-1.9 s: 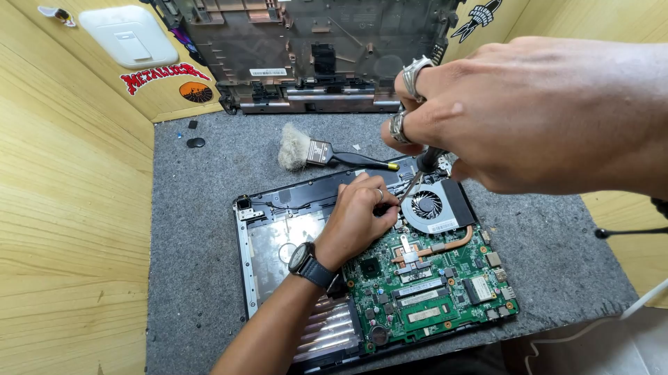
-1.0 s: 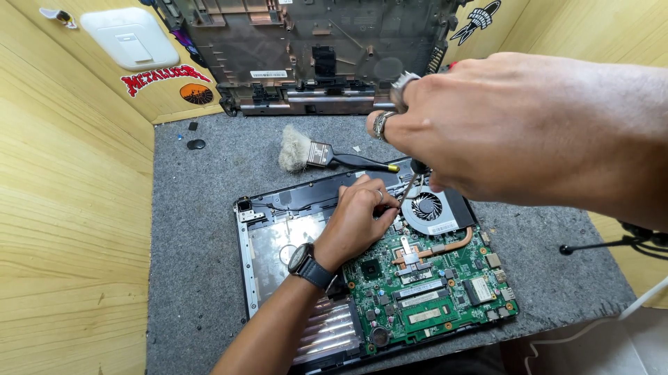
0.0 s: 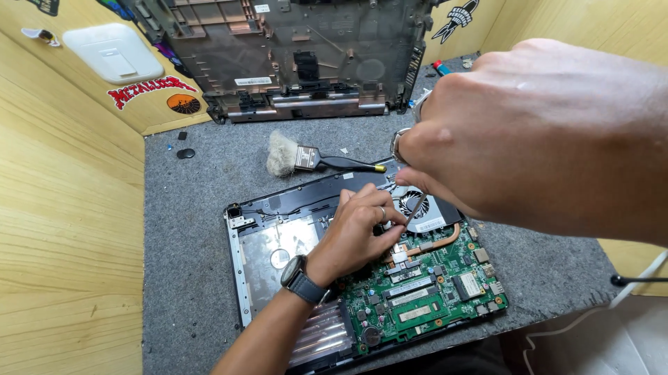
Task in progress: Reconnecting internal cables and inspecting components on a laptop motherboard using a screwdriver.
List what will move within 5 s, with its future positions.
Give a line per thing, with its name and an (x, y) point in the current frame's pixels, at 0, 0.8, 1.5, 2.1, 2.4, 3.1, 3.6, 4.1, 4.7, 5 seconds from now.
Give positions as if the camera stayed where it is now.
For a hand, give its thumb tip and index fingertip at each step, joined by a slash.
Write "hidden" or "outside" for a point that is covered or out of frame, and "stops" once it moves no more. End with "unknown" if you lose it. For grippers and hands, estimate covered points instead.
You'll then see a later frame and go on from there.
long black-handled screwdriver: (423, 198) (430, 209) (435, 208) (463, 191) (458, 200) (458, 191) (464, 185) (506, 172) (482, 243) (467, 284)
left hand: (406, 229)/(406, 228) (403, 236)/(404, 240) (402, 235)/(403, 239) (407, 243)/(408, 236) (395, 229)/(405, 232) (400, 237)/(405, 234) (401, 232)/(401, 230) (394, 235)/(392, 233) (359, 190)/(361, 192) (347, 206)/(348, 199)
right hand: (405, 171)/(481, 175) (436, 182)/(474, 194) (422, 198)/(471, 188) (451, 176)/(525, 169) (446, 192)/(505, 181) (451, 181)/(520, 172) (462, 171)/(532, 158) (537, 154)/(528, 154) (496, 259)/(479, 233) (481, 299)/(474, 275)

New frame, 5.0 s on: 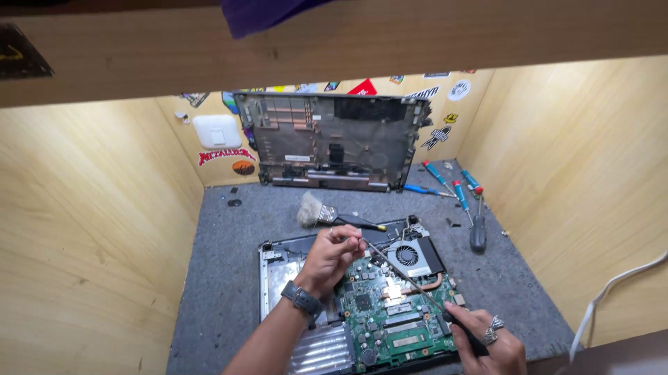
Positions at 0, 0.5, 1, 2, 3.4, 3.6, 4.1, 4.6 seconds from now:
long black-handled screwdriver: (444, 310) (442, 309) (472, 318) (476, 267) (470, 258) (465, 258) (432, 235) (447, 238)
left hand: (357, 242)/(358, 238) (358, 244)/(359, 241) (382, 255)/(388, 253) (377, 250)/(378, 245) (375, 252)/(372, 246) (377, 254)/(374, 248) (397, 278)/(400, 274) (390, 264)/(391, 259)
right hand: (454, 324)/(448, 302) (455, 322)/(448, 303) (487, 327)/(479, 313) (496, 278)/(479, 264) (489, 267)/(470, 252) (485, 267)/(466, 254) (420, 249)/(432, 210) (439, 244)/(451, 199)

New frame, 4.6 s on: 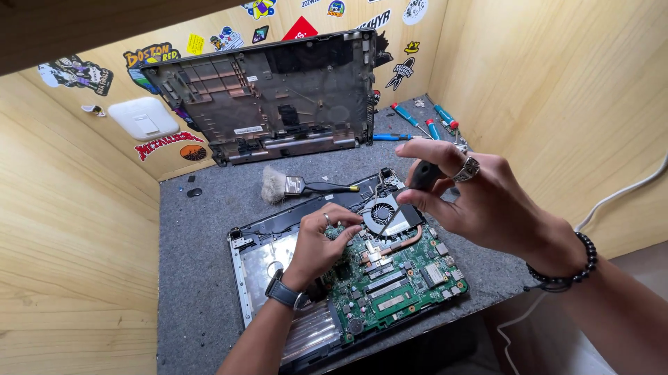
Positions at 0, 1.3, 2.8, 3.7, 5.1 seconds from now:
long black-handled screwdriver: (407, 198) (385, 197) (371, 193) (352, 191) (425, 193)
left hand: (362, 228)/(363, 223) (367, 236)/(368, 233) (378, 230)/(390, 222) (381, 229)/(385, 223) (219, 193)/(227, 195)
right hand: (402, 205)/(405, 153) (378, 195)/(397, 169) (394, 187)/(380, 160) (372, 170)/(355, 157) (441, 159)/(455, 158)

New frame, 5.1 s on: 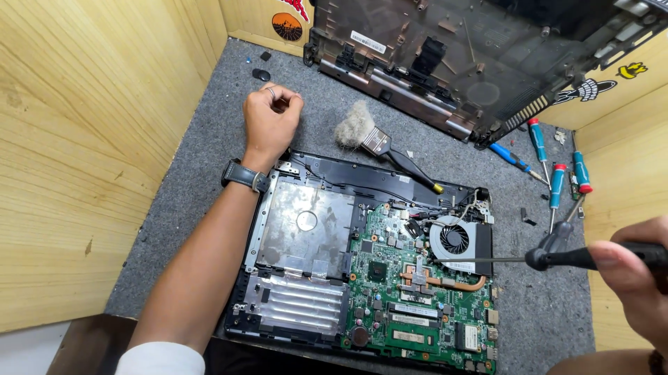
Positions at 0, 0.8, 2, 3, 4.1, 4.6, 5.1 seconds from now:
long black-handled screwdriver: (534, 259) (535, 244) (524, 275) (539, 260) (529, 250) (507, 261) (529, 268)
left hand: (295, 98)/(301, 106) (297, 100)/(301, 110) (299, 100)/(301, 111) (297, 98)/(300, 111) (548, 276)/(520, 267) (528, 280)/(543, 261) (506, 276)/(557, 277)
right hand: (598, 243)/(609, 250) (584, 235)/(583, 226) (588, 306)/(577, 252) (584, 269)/(600, 238) (542, 258)/(563, 216) unknown

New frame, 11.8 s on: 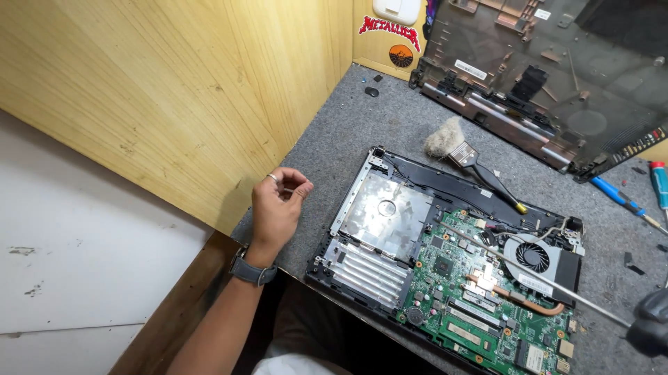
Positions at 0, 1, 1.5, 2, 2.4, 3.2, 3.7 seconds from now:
long black-handled screwdriver: hidden hidden hidden hidden (518, 211) (483, 186) (491, 187)
left hand: (313, 182)/(306, 182) (385, 119)/(382, 121) (390, 157)/(392, 148) (377, 157)/(384, 159) (378, 159)/(381, 154) (382, 151)/(388, 154) (381, 156)/(386, 156)

